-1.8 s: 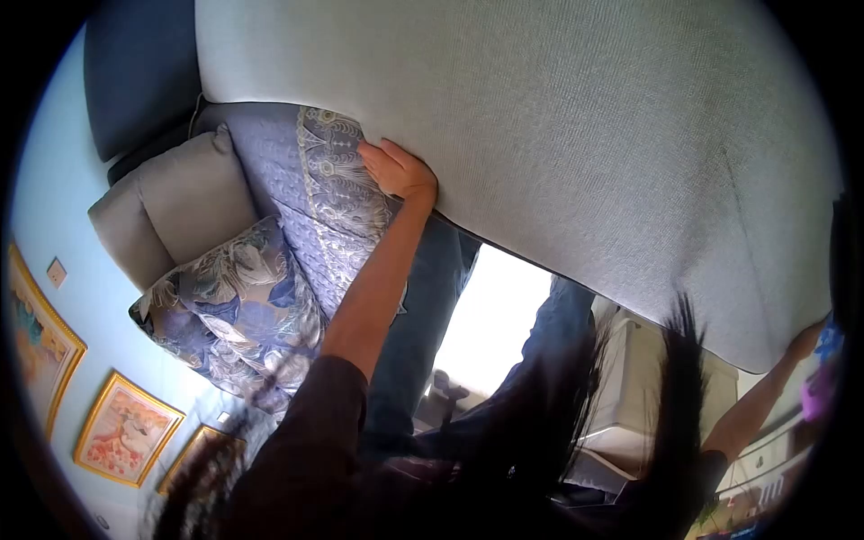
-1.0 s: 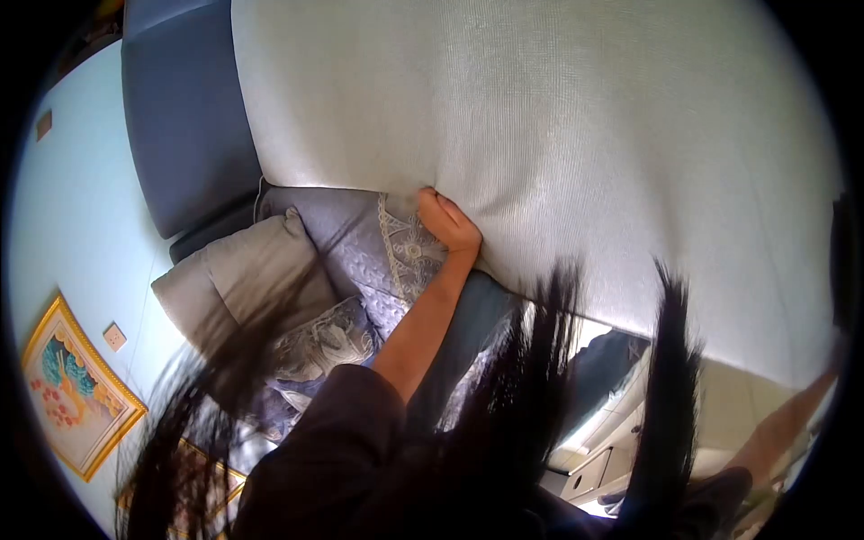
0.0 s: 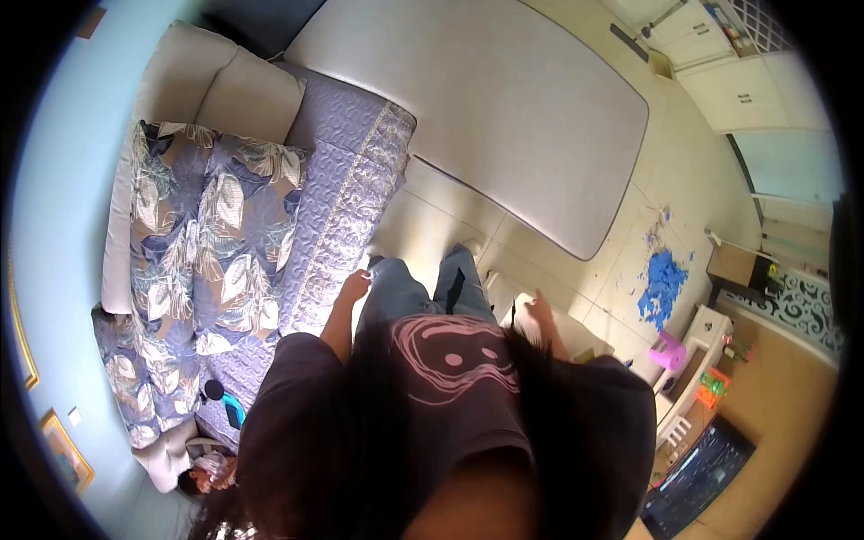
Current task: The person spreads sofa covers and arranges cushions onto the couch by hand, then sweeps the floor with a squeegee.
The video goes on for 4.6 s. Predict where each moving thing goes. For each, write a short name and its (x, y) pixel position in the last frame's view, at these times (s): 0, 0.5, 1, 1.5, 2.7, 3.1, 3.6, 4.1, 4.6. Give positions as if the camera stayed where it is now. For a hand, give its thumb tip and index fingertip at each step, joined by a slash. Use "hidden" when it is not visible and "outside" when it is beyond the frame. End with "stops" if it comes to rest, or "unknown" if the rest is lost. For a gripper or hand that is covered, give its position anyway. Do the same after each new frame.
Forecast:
left hand: (365, 281)/(368, 276) (293, 289)/(296, 287) (317, 266)/(320, 266) (400, 215)/(401, 215) (155, 303)/(137, 303) (156, 295)/(133, 293) (363, 269)/(363, 261) (488, 263)/(488, 263) (554, 284)/(552, 286)
right hand: (521, 303)/(535, 286) (413, 282)/(412, 276) (471, 239)/(473, 240) (540, 155)/(538, 160) (192, 192)/(172, 182) (153, 187)/(136, 184) (456, 247)/(457, 244) (502, 351)/(497, 346) (499, 340)/(497, 339)

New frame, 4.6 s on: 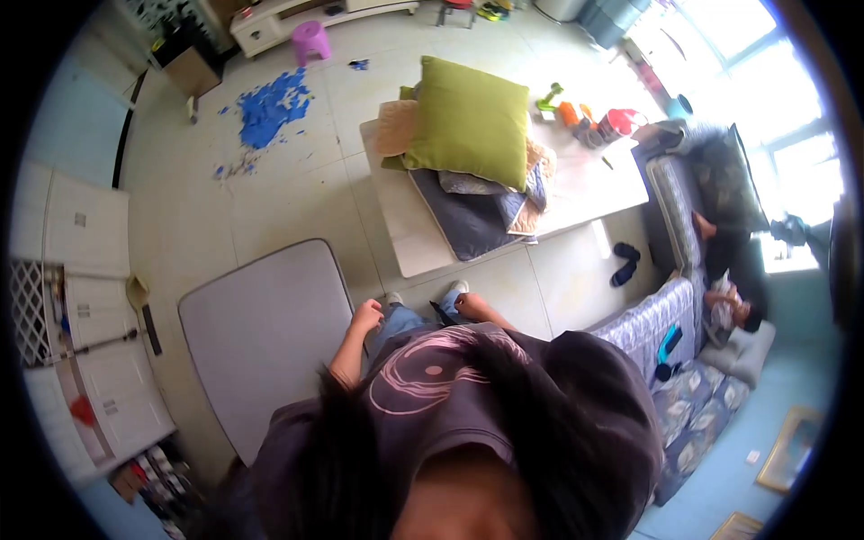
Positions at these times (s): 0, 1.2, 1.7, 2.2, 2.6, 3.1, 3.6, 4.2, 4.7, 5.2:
green square throw pillow: (468, 121) (523, 161) (545, 338) (557, 443) (581, 483) outside stops
quilted blue-gray sofa cover with lace trim and beige backing: (513, 200) (513, 200) (513, 200) (513, 200) (513, 200) (513, 200) (513, 200) (513, 200) (513, 200) (519, 141)
left hand: (379, 311)/(381, 306) (481, 156)/(474, 149) (566, 296)/(567, 290) (606, 423)/(608, 419) (640, 456)/(644, 456) (640, 531)/(641, 536) (562, 390)/(559, 387) (459, 290)/(458, 290) (445, 229)/(445, 229) (467, 140)/(453, 153)
right hand: (458, 305)/(458, 301) (571, 212)/(571, 214) (539, 400)/(533, 396) (525, 485)/(522, 480) (570, 522)/(565, 519) outside (577, 419)/(576, 415) (515, 310)/(511, 310) (495, 195)/(493, 210) (533, 208)/(524, 204)

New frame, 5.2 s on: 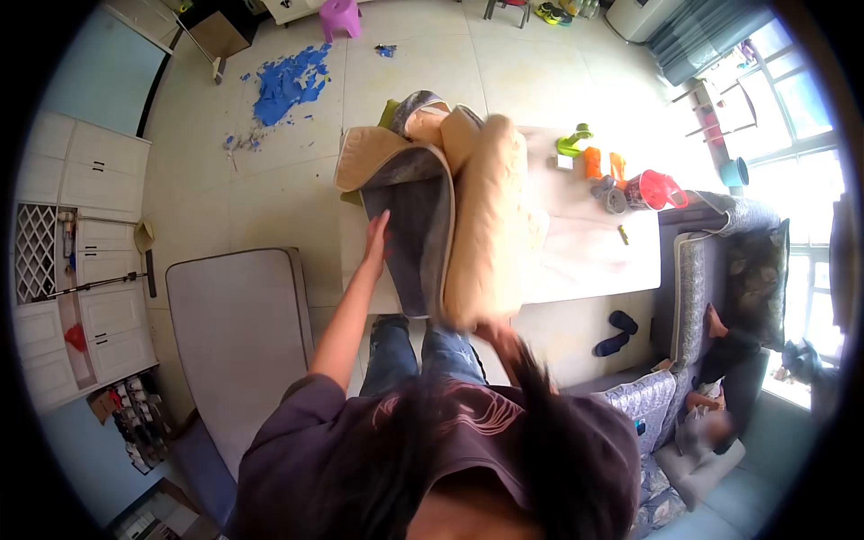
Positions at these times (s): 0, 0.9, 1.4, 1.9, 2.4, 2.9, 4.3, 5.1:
quilted blue-gray sofa cover with lace trim and beige backing: (479, 216) (353, 276) (175, 489) (191, 528) (202, 528) (205, 475) (223, 388) (244, 431)
left hand: (390, 220)/(386, 222) (69, 400)/(59, 369) unknown
right hand: (465, 309)/(459, 298) (803, 321)/(815, 279) unknown

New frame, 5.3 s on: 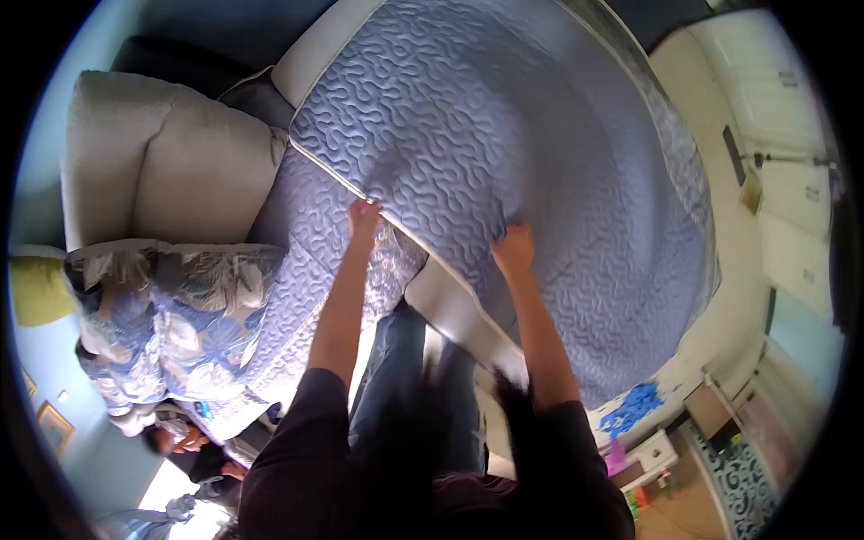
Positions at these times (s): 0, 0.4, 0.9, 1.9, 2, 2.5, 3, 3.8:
quilted blue-gray sofa cover with lace trim and beige backing: (520, 182) (459, 118) (403, 117) (394, 103) (395, 106) (421, 100) (427, 36) (429, 10)
left hand: (373, 203)/(365, 198) (294, 123)/(296, 126) (282, 118)/(289, 120) (327, 84)/(320, 66) (326, 79)/(319, 60) (381, 25)/(360, 12) outside outside
right hand: (497, 241)/(510, 225) (412, 127)/(414, 112) (339, 52)/(338, 42) (358, 45)/(363, 25) (357, 41)/(361, 20) (392, 28)/(399, 4) (395, 15)/outside outside

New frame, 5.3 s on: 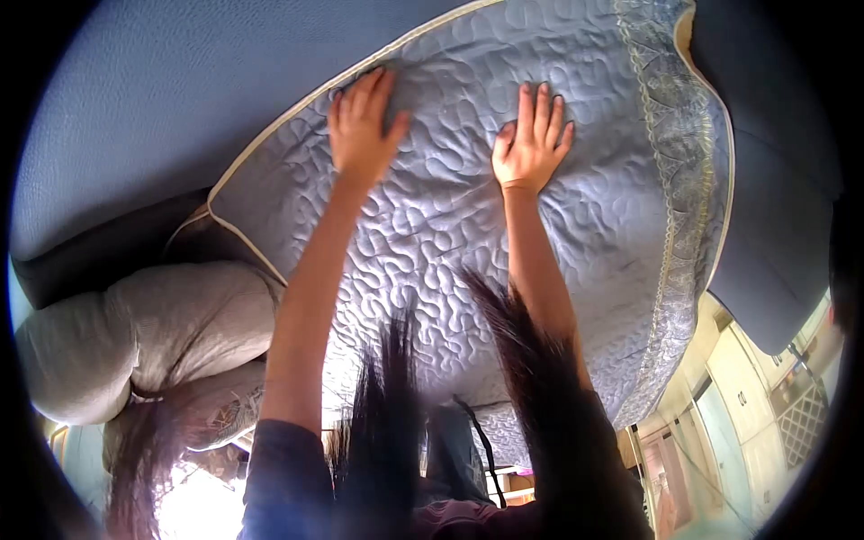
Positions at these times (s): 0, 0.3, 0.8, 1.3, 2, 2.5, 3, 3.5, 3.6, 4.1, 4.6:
quilted blue-gray sofa cover with lace trim and beige backing: (486, 263) (480, 266) (482, 260) (479, 262) (520, 264) (520, 257) (520, 270) (521, 266) (524, 267) (512, 268) (511, 270)
left hand: (412, 119)/(402, 80) (369, 128)/(348, 98) (297, 170)/(284, 148) (288, 172)/(280, 160) (562, 32)/(545, 6) (641, 35)/(639, 5) (683, 61)/(695, 42) (684, 57)/(680, 40) (689, 61)/(688, 37) (692, 62)/(682, 21) (685, 70)/(672, 17)

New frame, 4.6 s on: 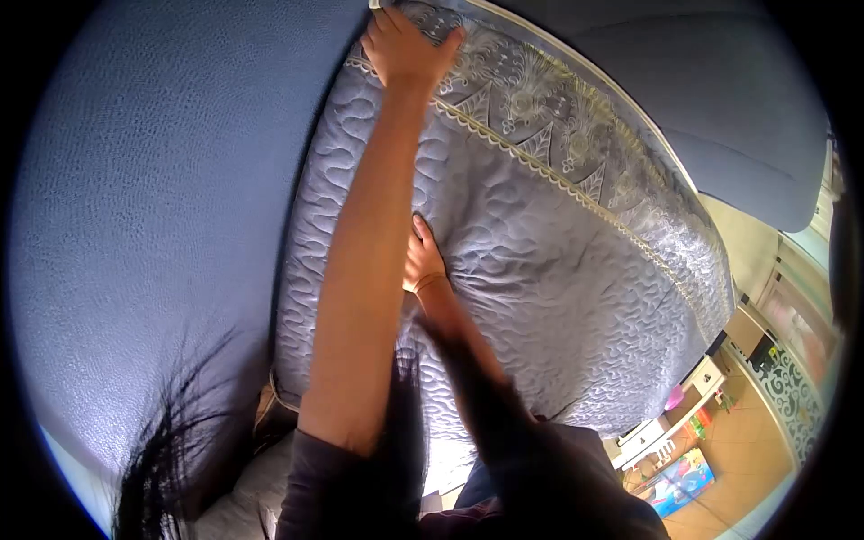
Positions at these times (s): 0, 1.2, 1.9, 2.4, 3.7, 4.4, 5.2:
quilted blue-gray sofa cover with lace trim and beige backing: (520, 283) (509, 278) (519, 280) (545, 298) stops
left hand: (460, 34)/(390, 1) (427, 382)/(404, 368) (441, 399)/(430, 397) (551, 463)/(556, 453) (576, 463)/(576, 460) (644, 467)/(642, 464) (681, 420)/(680, 417)
right hand: (385, 254)/(374, 224) (382, 259)/(367, 235) (635, 379)/(646, 370) (582, 441)/(578, 435) (625, 458)/(622, 455) (666, 452)/(668, 445) (748, 367)/(749, 361)

